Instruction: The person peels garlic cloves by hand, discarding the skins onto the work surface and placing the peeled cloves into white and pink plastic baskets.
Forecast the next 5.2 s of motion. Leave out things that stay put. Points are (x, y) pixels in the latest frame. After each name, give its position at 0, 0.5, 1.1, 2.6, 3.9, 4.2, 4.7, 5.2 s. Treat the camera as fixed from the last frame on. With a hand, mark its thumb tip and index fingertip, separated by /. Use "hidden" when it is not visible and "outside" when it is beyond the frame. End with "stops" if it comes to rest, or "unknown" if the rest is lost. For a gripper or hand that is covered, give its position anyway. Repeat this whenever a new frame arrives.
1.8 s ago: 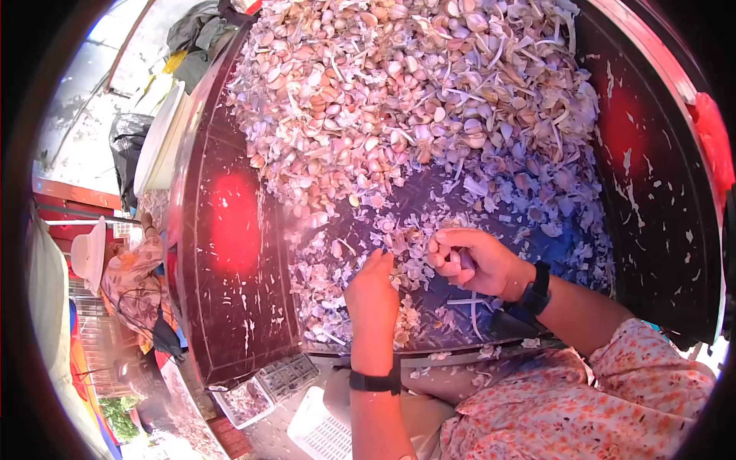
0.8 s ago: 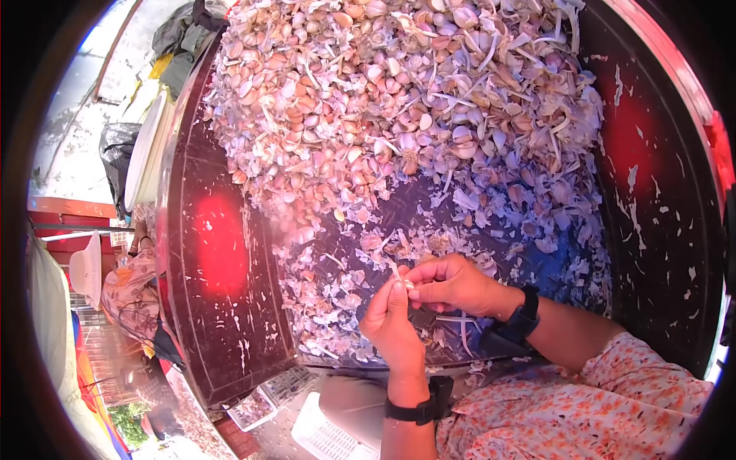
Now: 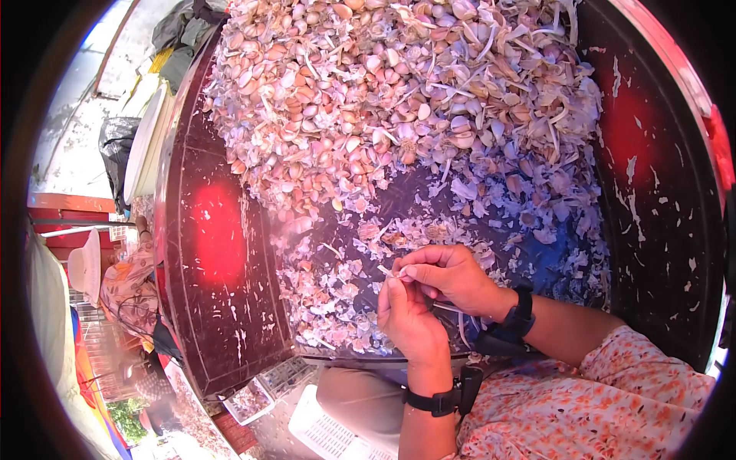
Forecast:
garlic clove with thin dry stem: (399, 276) (401, 289) (400, 298) hidden hidden hidden hidden hidden
left hand: (389, 282)/(400, 265) (394, 294)/(391, 279) (401, 304)/(390, 289) outside (348, 211)/(350, 203) (407, 245)/(404, 230) (373, 213)/(372, 205) (356, 209)/(357, 203)
right hand: (410, 269)/(398, 267) (406, 295)/(397, 286) (410, 301)/(401, 292) outside (420, 237)/(413, 237) (422, 238)/(409, 251) (426, 233)/(413, 239) (433, 245)/(409, 240)

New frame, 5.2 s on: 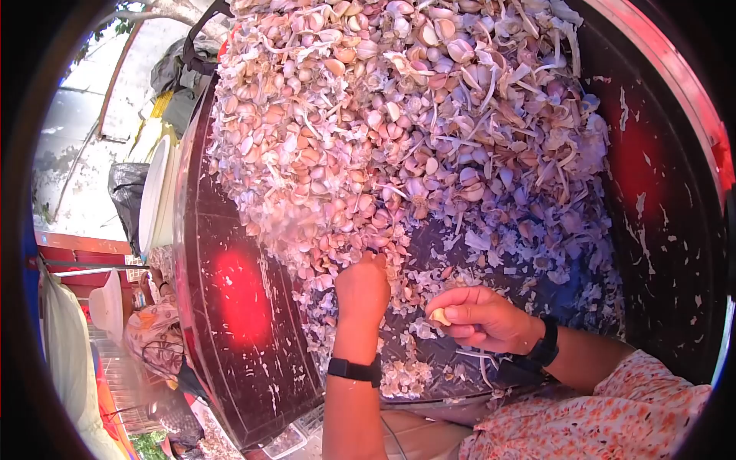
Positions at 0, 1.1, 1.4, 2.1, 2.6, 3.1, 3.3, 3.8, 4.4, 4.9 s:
garlic piece with papery skin: hidden (422, 296) (422, 307) (429, 321) (436, 320) (440, 304) (446, 312) (452, 301) (448, 306) (440, 315)
left hand: (374, 269)/(374, 261) (414, 303)/(428, 298) (417, 317)/(405, 298) (424, 319)/(424, 312) (403, 297)/(397, 286) (440, 315)/(434, 299) (442, 318)/(439, 302) (426, 278)/(418, 265) (449, 315)/(442, 300) (435, 322)/(426, 308)
right hand: (451, 312)/(428, 308) (433, 314)/(426, 295) (435, 310)/(431, 320) (438, 332)/(435, 340) (442, 319)/(424, 325) (447, 308)/(431, 298) (454, 304)/(433, 295) (454, 294)/(435, 281) (458, 286)/(443, 272) (456, 286)/(444, 264)

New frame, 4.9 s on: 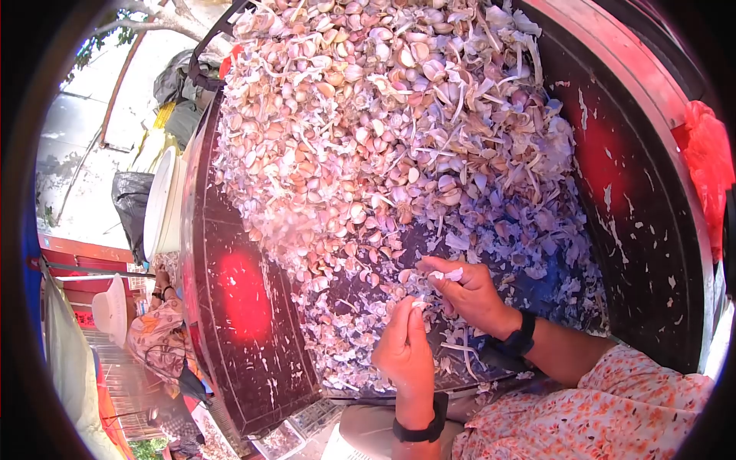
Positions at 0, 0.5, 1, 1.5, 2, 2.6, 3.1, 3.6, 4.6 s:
garlic piece with papery skin: (419, 305) (431, 281) hidden hidden hidden hidden hidden hidden hidden
left hand: (414, 311)/(407, 299) (430, 297)/(425, 283) (378, 287)/(374, 281) (411, 290)/(409, 282) (416, 308)/(413, 297) (377, 286)/(372, 286) (384, 316)/(385, 299) outside (315, 288)/(302, 278)
right hand: (433, 279)/(423, 261) (447, 267)/(429, 250) (428, 310)/(414, 312) (433, 279)/(422, 274) (422, 297)/(415, 296) (443, 283)/(431, 293) (440, 284)/(434, 288) (441, 285)/(429, 291) (440, 287)/(428, 298)

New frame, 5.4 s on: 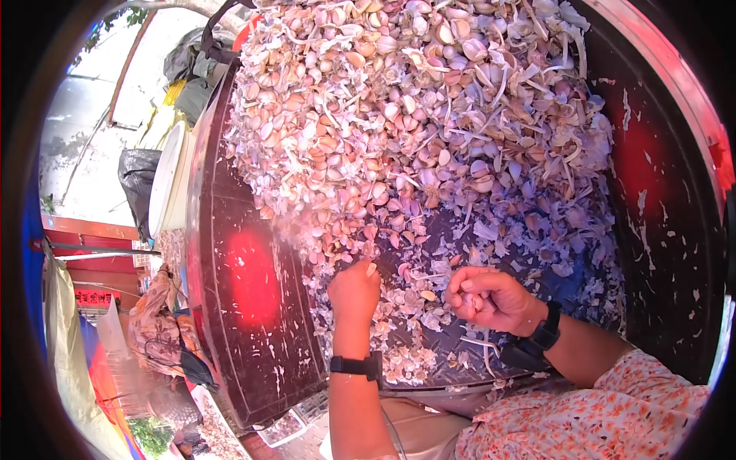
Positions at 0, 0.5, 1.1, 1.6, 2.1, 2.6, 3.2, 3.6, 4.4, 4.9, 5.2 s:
handful of garlic cloves: (474, 302) (474, 303) (474, 303) (474, 320) outside outside outside outside hidden hidden hidden

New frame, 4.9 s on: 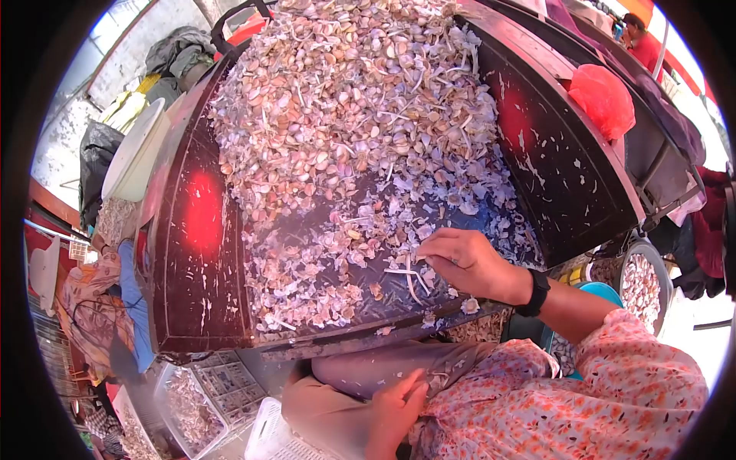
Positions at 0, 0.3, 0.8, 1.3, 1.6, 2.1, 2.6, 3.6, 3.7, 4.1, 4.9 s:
yellowish peeled garlic clove: (354, 235) (354, 235) (354, 234) (350, 246) (355, 322) (333, 363) (316, 457) hidden hidden hidden hidden
left hand: (429, 390)/(423, 375) (387, 396)/(385, 385) (386, 381)/(383, 371) (382, 380)/(379, 369) (341, 324)/(327, 308) (327, 365)/(308, 350) (308, 459)/(293, 453) outside outside (327, 424)/(302, 418) (279, 369)/(255, 356)
right hand: (436, 260)/(424, 254) (380, 204)/(373, 203) (347, 221)/(345, 222) (341, 234)/(336, 242) (334, 304)/(331, 312) (322, 209)/(321, 208) (335, 219)/(338, 209) (283, 428)/(275, 422) (298, 371)/(296, 370) (284, 247)/(277, 247) (264, 276)/(258, 281)

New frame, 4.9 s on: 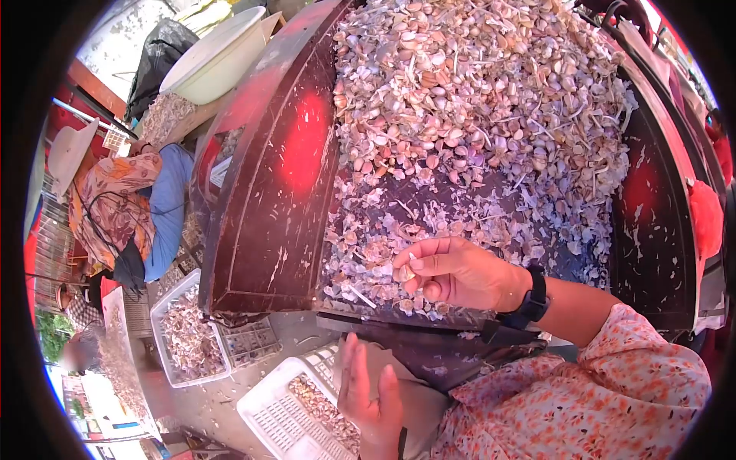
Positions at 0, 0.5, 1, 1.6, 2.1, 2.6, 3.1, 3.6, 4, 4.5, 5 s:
orange-tinted garlic clove: (406, 273) (442, 368) (429, 423) (462, 442) (391, 410) (400, 414) (400, 419) (412, 407) (427, 401) (416, 452) (453, 318)
left hand: (381, 365)/(356, 345) (443, 368)/(432, 343) (430, 437)/(417, 400) (480, 446)/(467, 416) (392, 411)/(398, 402) (402, 414)/(406, 403) (403, 419)/(405, 405) (415, 406)/(413, 394) (430, 401)/(426, 385) (426, 450)/(414, 432) (479, 356)/(455, 328)
right hand: (415, 262)/(399, 262) (447, 348)/(425, 352) (490, 326)/(472, 335) (505, 160)/(499, 155) (477, 150)/(471, 146) (455, 178)/(448, 174) (434, 193)/(436, 195) (469, 229)/(444, 235) outside outside (464, 311)/(446, 317)

